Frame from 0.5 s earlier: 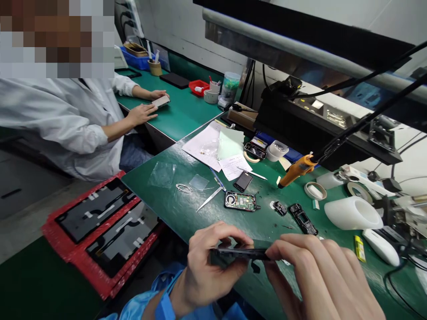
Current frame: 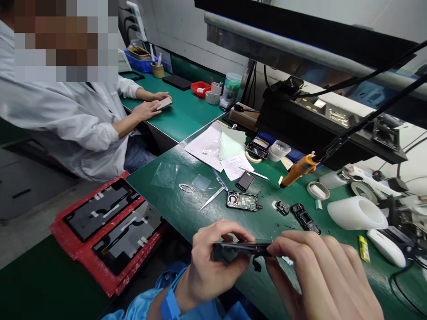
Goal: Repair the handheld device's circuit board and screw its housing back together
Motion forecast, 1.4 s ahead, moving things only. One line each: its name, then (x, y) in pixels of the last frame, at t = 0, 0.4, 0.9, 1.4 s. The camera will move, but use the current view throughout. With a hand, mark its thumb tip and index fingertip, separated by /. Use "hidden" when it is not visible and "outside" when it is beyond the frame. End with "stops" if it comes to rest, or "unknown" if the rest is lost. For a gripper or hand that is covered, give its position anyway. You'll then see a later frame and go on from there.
left hand: (248, 243)/(251, 238) (252, 241)/(250, 241) (258, 241)/(252, 241) (260, 241)/(254, 239)
right hand: (281, 245)/(272, 250) (294, 245)/(286, 249) (293, 247)/(291, 255) (283, 246)/(282, 248)

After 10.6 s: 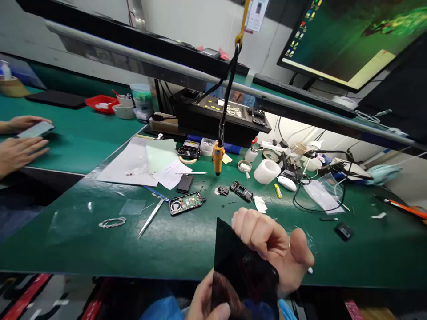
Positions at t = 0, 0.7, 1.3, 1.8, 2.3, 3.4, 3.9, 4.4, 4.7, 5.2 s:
black tablet screen panel: (244, 276) (248, 280) (244, 280) (249, 269) (244, 283) (252, 285) (283, 252) (276, 247) (273, 244) (268, 240)
translucent needle-tip glue bottle: hidden hidden hidden (268, 222) (268, 222) (268, 222) (263, 213) (259, 205) (199, 185) (233, 217)
right hand: (307, 227)/(266, 260) (311, 231)/(272, 267) (296, 228)/(268, 268) (290, 225)/(269, 267) (277, 214)/(263, 256) (294, 212)/(271, 246) (297, 204)/(272, 241) unknown

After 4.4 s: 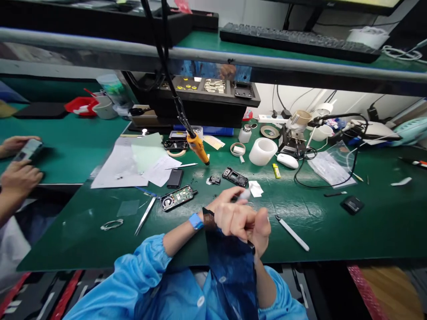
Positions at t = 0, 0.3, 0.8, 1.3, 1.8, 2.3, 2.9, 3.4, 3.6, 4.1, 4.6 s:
black tablet screen panel: (230, 261) (229, 256) (226, 250) (226, 249) (225, 248) (224, 249) (226, 247) (226, 247) (226, 246) stops
translucent needle-tip glue bottle: (244, 196) (163, 189) (183, 230) (181, 230) (183, 229) (180, 230) (183, 235) (184, 235) (185, 235) (186, 228) (185, 228)
left hand: (245, 200)/(242, 192) (175, 188)/(173, 180) (193, 234)/(184, 222) (201, 232)/(192, 224) (204, 231)/(195, 221) (201, 234)/(193, 221) (197, 249)/(196, 221) (196, 246)/(195, 224) (197, 247)/(195, 224) (201, 234)/(195, 218) (198, 229)/(193, 218)

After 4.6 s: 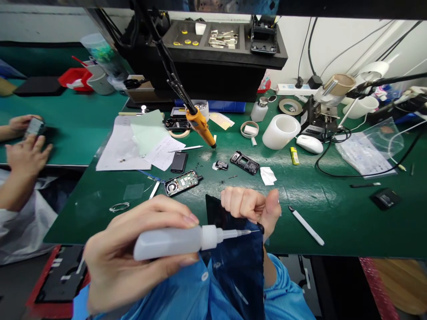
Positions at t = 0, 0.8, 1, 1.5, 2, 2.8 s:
translucent needle-tip glue bottle: (178, 242) (184, 239) (186, 239) (187, 242) (184, 267) (166, 224)
left hand: (196, 243)/(191, 226) (203, 243)/(199, 227) (207, 244)/(200, 228) (205, 249)/(201, 229) (197, 263)/(196, 242) (183, 221)/(168, 210)
right hand: (281, 185)/(253, 222) (287, 186)/(253, 222) (288, 185)/(253, 222) stops

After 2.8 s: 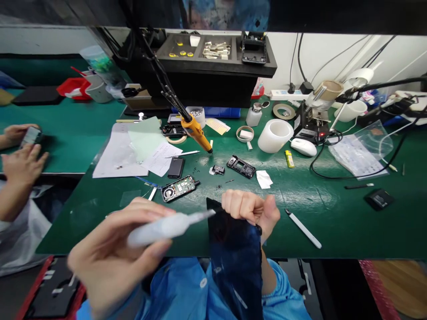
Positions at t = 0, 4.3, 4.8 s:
black tablet screen panel: (236, 264) (67, 254) (71, 280)
translucent needle-tip glue bottle: (160, 230) hidden (237, 181)
right hand: (279, 191)/(253, 224) (82, 186)/(109, 185) unknown

